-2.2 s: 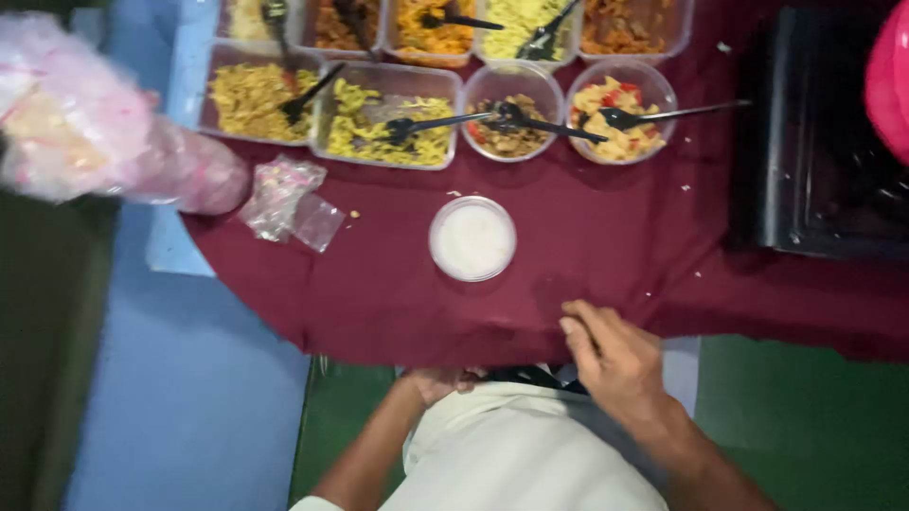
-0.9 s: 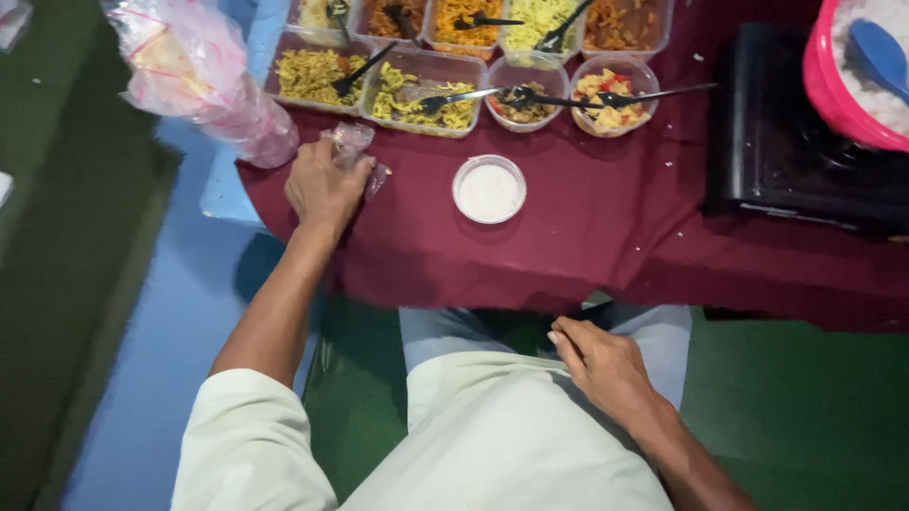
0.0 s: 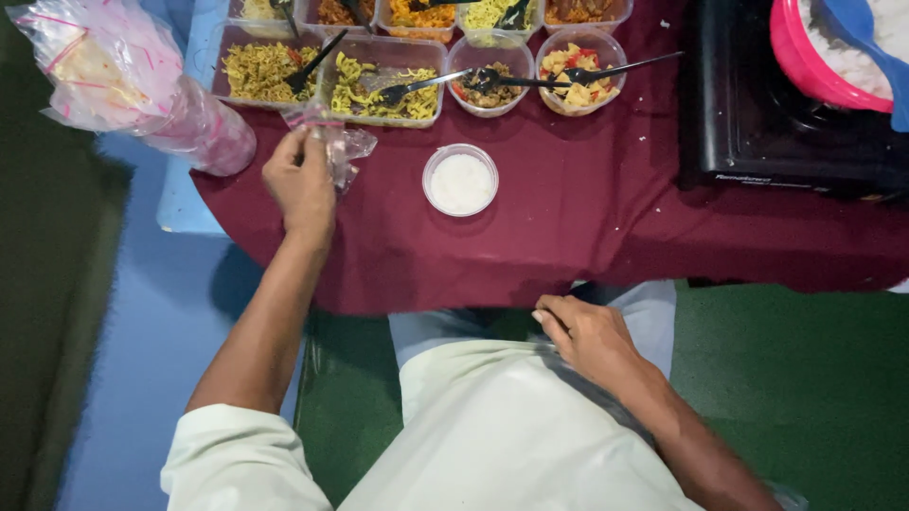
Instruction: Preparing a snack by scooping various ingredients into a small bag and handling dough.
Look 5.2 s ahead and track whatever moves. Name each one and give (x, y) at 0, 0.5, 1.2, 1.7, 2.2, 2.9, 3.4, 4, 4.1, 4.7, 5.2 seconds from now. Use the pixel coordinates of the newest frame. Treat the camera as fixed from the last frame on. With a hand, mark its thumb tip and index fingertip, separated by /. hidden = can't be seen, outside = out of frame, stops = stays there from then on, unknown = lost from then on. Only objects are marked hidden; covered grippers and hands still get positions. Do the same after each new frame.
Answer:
bunch of small clear zip bags: (335, 146) (346, 141) (350, 140) (362, 161) (356, 135) (334, 98) (328, 132) (330, 130) (322, 114) (305, 64) (305, 64)
small clear zip bag: hidden hidden hidden hidden hidden hidden (438, 82) (490, 45) (494, 31) (502, 43) (516, 61)
left hand: (317, 135)/(316, 123) (333, 119)/(332, 117) (352, 125)/(341, 122) (357, 129)/(359, 127) (346, 109)/(356, 110) (300, 89)/(323, 104) (305, 134)/(314, 135) (316, 141)/(279, 142) (317, 133)/(268, 123) (487, 62)/(490, 52) (509, 62)/(512, 61)
right hand: (538, 315)/(534, 302) (513, 312)/(508, 303) (466, 193)/(463, 171) (390, 130)/(385, 129) (383, 111)/(373, 109) (379, 54)/(373, 58) (466, 71)/(461, 70) (528, 38)/(517, 38) (531, 24)/(519, 27) (535, 27)/(522, 32) (509, 34)/(499, 31)

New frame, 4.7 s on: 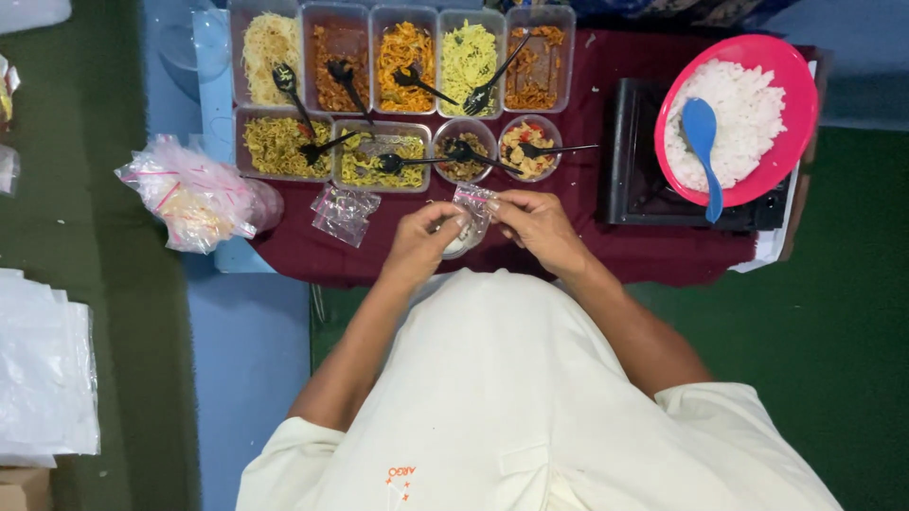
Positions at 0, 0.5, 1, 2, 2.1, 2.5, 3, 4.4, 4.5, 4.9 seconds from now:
small clear zip bag: (473, 210) (482, 224) (493, 205) (487, 201) (484, 199) (481, 207) (495, 206) (497, 197) (495, 200) (490, 205)
left hand: (465, 222)/(466, 213) (477, 222)/(479, 217) (455, 216)/(457, 213) (473, 217)/(474, 203) (467, 216)/(468, 204) (472, 220)/(475, 212) (487, 243)/(470, 181) (481, 218)/(491, 225) (481, 219)/(490, 227) (486, 230)/(479, 240)
right hand: (492, 206)/(484, 202) (477, 217)/(471, 204) (491, 214)/(498, 212) (479, 235)/(488, 210) (481, 224)/(490, 206) (489, 219)/(488, 214) (506, 210)/(504, 207) (496, 216)/(495, 216) (495, 218)/(495, 217) (503, 210)/(506, 208)

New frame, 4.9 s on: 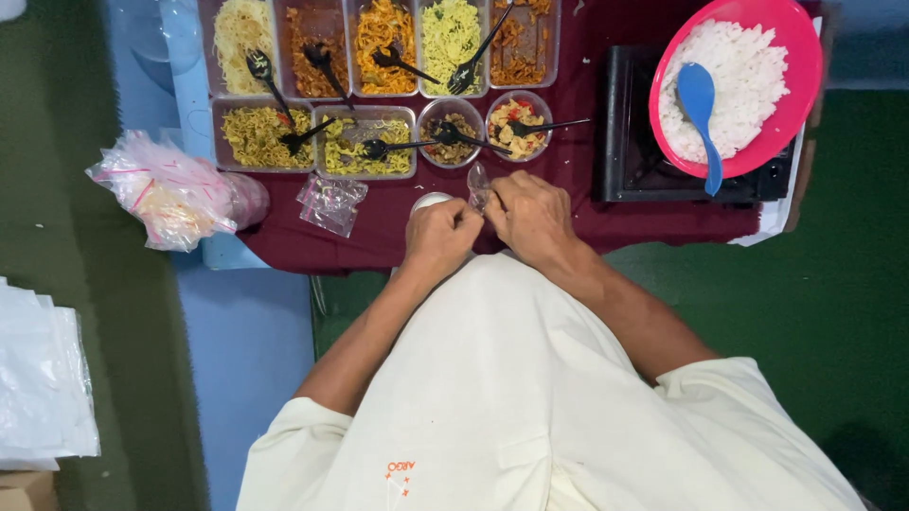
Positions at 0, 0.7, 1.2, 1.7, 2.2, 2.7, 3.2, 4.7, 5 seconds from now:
small clear zip bag: (477, 187) (477, 192) (473, 202) (478, 210) (476, 210) (477, 216) (448, 215) (449, 203) (451, 197)
black plastic spork: (545, 125) (545, 125) (545, 125) (545, 125) (545, 125) (545, 125) (545, 125) (572, 134) (529, 169)
left hand: (474, 213)/(469, 225) (467, 210)/(463, 223) (482, 232)/(473, 167) (503, 225)/(499, 193) (497, 222)/(487, 203) (501, 223)/(491, 214) (479, 220)/(464, 214) (479, 204)/(464, 201) (482, 200)/(465, 193)
right hand: (489, 192)/(493, 189) (484, 198)/(487, 192) (481, 199)/(482, 193) (481, 204)/(483, 201) (486, 201)/(485, 195) (497, 191)/(491, 181) (553, 147)/(552, 156) (603, 125)/(593, 129) (568, 154)/(556, 158)

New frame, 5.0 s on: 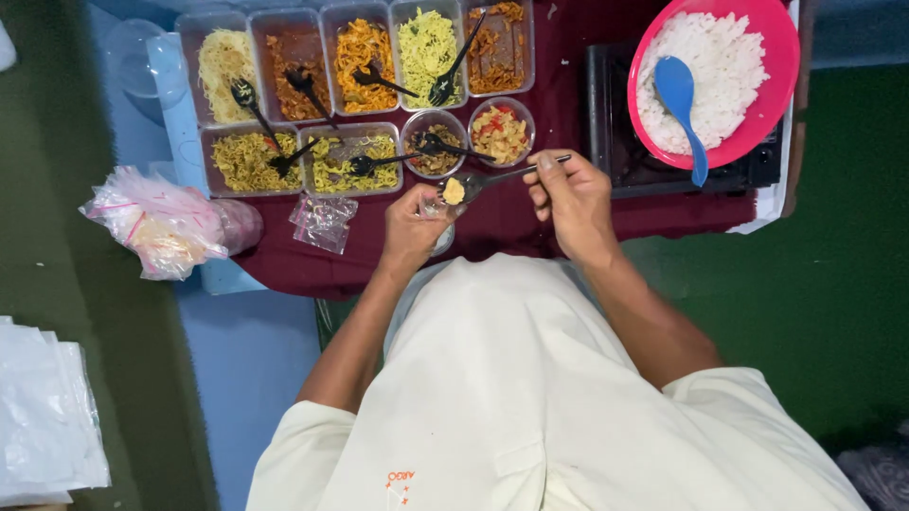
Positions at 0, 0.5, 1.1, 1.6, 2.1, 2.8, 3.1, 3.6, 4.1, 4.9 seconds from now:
small clear zip bag: (435, 207) (437, 212) (437, 205) (437, 209) (437, 214) (423, 213) (421, 217) (423, 223) (423, 222) (429, 214)
black plastic spork: (504, 175) (473, 197) (455, 217) (460, 223) (465, 220) (525, 137) (514, 135) (511, 130) (518, 135) (503, 176)
left hand: (466, 207)/(448, 202) (463, 215)/(448, 202) (458, 216)/(452, 195) (457, 220)/(449, 199) (464, 220)/(453, 205) (455, 208)/(440, 208) (453, 210)/(438, 213) (454, 215)/(438, 219) (455, 215)/(440, 217) (456, 211)/(444, 208)
right hand: (542, 157)/(532, 162) (499, 192)/(492, 190) (477, 227)/(475, 217) (486, 231)/(484, 222) (495, 223)/(491, 216) (552, 133)/(545, 130) (531, 134)/(525, 127) (533, 128)/(526, 124) (547, 129)/(538, 130) (549, 164)/(537, 165)

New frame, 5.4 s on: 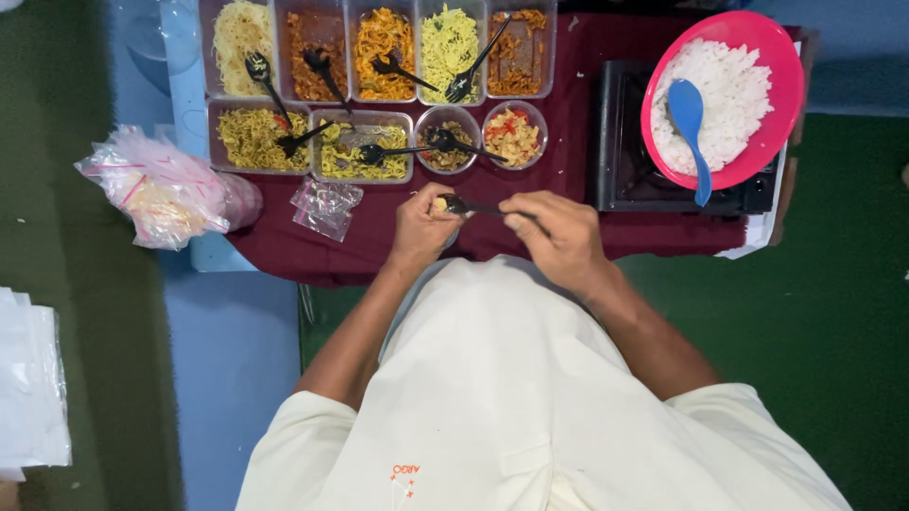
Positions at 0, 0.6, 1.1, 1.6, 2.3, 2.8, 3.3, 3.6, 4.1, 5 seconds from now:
black plastic spork: (484, 209) (478, 220) (531, 156) (535, 137) stops
left hand: (464, 213)/(456, 199) (464, 212)/(458, 195) (466, 213)/(453, 205) (464, 218)/(448, 213) (461, 216)/(446, 214) (466, 198)/(448, 194) (456, 200)/(447, 187) (455, 196)/(447, 191) (454, 197)/(438, 176) (443, 206)/(443, 203)
right hand: (508, 213)/(501, 208) (495, 235)/(493, 230) (569, 161)/(560, 156) (561, 137)/(554, 133) (547, 152)/(547, 153) (474, 219)/(475, 198) (447, 214)/(442, 198) (449, 214)/(453, 197) (447, 210)/(448, 206) (470, 205)/(472, 205)

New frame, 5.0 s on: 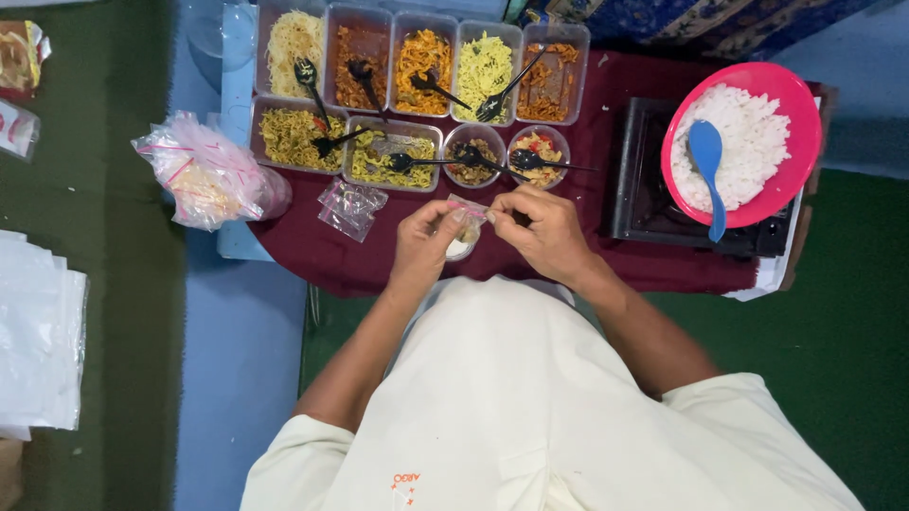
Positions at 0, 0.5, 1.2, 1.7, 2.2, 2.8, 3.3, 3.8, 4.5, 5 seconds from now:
bunch of small clear zip bags: (351, 207) (351, 207) (351, 207) (351, 207) (351, 207) (351, 207) (353, 205) (351, 205) (332, 202) (332, 202)
small clear zip bag: (466, 220) (447, 231) (385, 249) (399, 237) stops
small clear zip bag: hidden hidden hidden hidden hidden hidden hidden hidden (348, 215) (424, 239)
left hand: (465, 212)/(465, 210) (441, 221)/(444, 220) (396, 239)/(395, 231) (399, 230)/(401, 224) (401, 235)/(397, 222) (370, 221)/(368, 219) (346, 202)/(320, 202) (329, 197)/(324, 197) (339, 214)/(335, 214) (409, 227)/(407, 219)
right hand: (491, 212)/(493, 213) (465, 220)/(455, 215) (429, 233)/(422, 224) (477, 251)/(470, 245) (470, 250)/(465, 243) (471, 249)/(463, 243) (467, 253)/(463, 246) (474, 254)/(469, 249) (461, 237)/(456, 224) (426, 226)/(416, 221)

